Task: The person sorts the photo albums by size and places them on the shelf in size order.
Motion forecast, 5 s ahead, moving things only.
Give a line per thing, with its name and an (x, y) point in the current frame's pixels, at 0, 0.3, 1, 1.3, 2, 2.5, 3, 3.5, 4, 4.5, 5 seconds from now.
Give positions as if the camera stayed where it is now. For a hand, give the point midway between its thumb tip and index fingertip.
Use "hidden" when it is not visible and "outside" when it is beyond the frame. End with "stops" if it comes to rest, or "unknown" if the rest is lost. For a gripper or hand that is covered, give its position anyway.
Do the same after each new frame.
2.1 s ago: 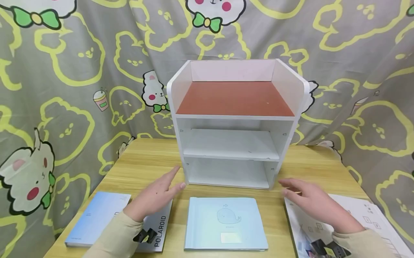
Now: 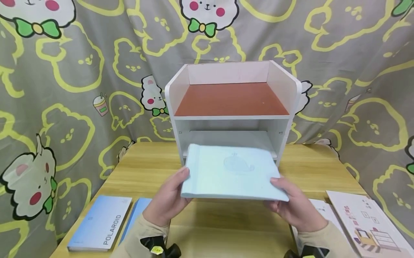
light blue whale photo album: (233, 171) (233, 156) (235, 119) (239, 109) (238, 109) (238, 109) (237, 107) (235, 105) (234, 104) (232, 102) (232, 101)
left hand: (197, 168) (196, 155) (190, 130) (189, 124) (198, 138) (202, 144) (200, 143) (199, 141) (201, 140) (203, 141) (206, 142)
right hand: (266, 179) (273, 161) (281, 128) (281, 120) (289, 128) (286, 131) (282, 132) (277, 132) (273, 132) (271, 131) (269, 130)

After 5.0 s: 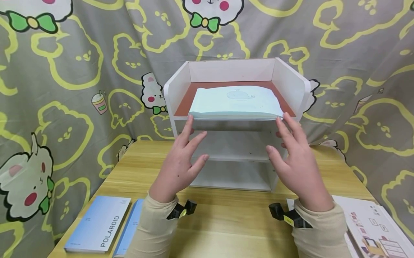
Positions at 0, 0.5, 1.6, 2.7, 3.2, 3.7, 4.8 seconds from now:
white album with blue tent picture: (316, 231) (316, 231) (316, 231) (316, 231) (316, 231) (316, 231) (309, 225)
left hand: (207, 144) (208, 144) (208, 142) (207, 145) (211, 146) (215, 158) (216, 190)
right hand: (274, 133) (272, 132) (271, 131) (275, 133) (269, 143) (283, 160) (288, 222)

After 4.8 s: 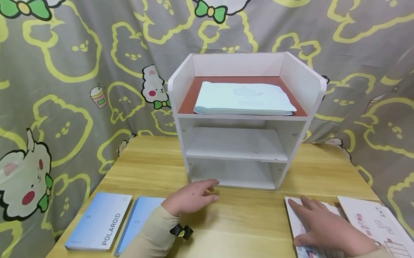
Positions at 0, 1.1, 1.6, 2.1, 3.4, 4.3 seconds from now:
white album with blue tent picture: (317, 229) (271, 221) (245, 215) (238, 216) (247, 213) (231, 194)
left hand: (220, 190) (226, 200) (221, 194) (218, 193) (236, 205) (216, 179)
right hand: (294, 223) (245, 210) (219, 208) (218, 204) (263, 189) (247, 208)

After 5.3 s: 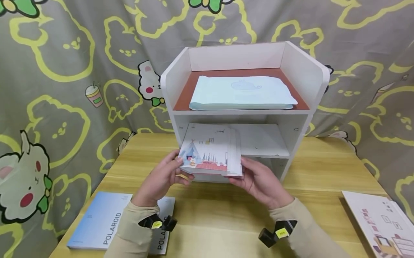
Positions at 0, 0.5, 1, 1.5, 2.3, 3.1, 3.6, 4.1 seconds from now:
white album with blue tent picture: (212, 149) (211, 149) (211, 149) (209, 141) (210, 134) stops
left hand: (185, 154) (184, 159) (184, 180) (189, 171) (190, 169) (207, 183) (215, 197) (215, 203)
right hand: (236, 159) (243, 164) (232, 193) (231, 183) (226, 180) (245, 186) (317, 191) (364, 204)

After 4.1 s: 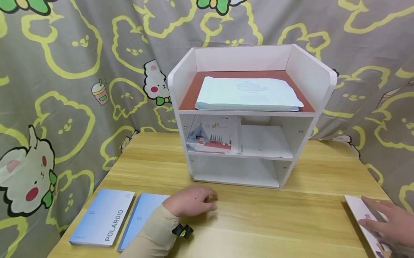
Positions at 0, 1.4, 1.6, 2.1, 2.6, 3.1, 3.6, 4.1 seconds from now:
white album with furniture picture: (382, 229) (323, 224) (308, 223) (301, 220) (300, 220) (273, 225) (242, 221) (244, 219)
right hand: (367, 209) (306, 199) (293, 200) (285, 199) (284, 200) (259, 206) (227, 201) (254, 198)

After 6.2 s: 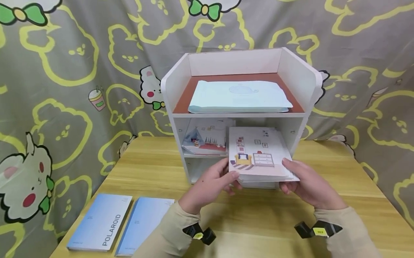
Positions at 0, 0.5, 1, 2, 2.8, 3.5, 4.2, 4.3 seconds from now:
white album with furniture picture: (260, 153) (257, 150) (257, 149) (256, 143) (255, 139) stops
left hand: (240, 166) (235, 160) (232, 185) (234, 176) stops
right hand: (281, 167) (291, 167) (284, 190) (278, 181) (276, 180) stops

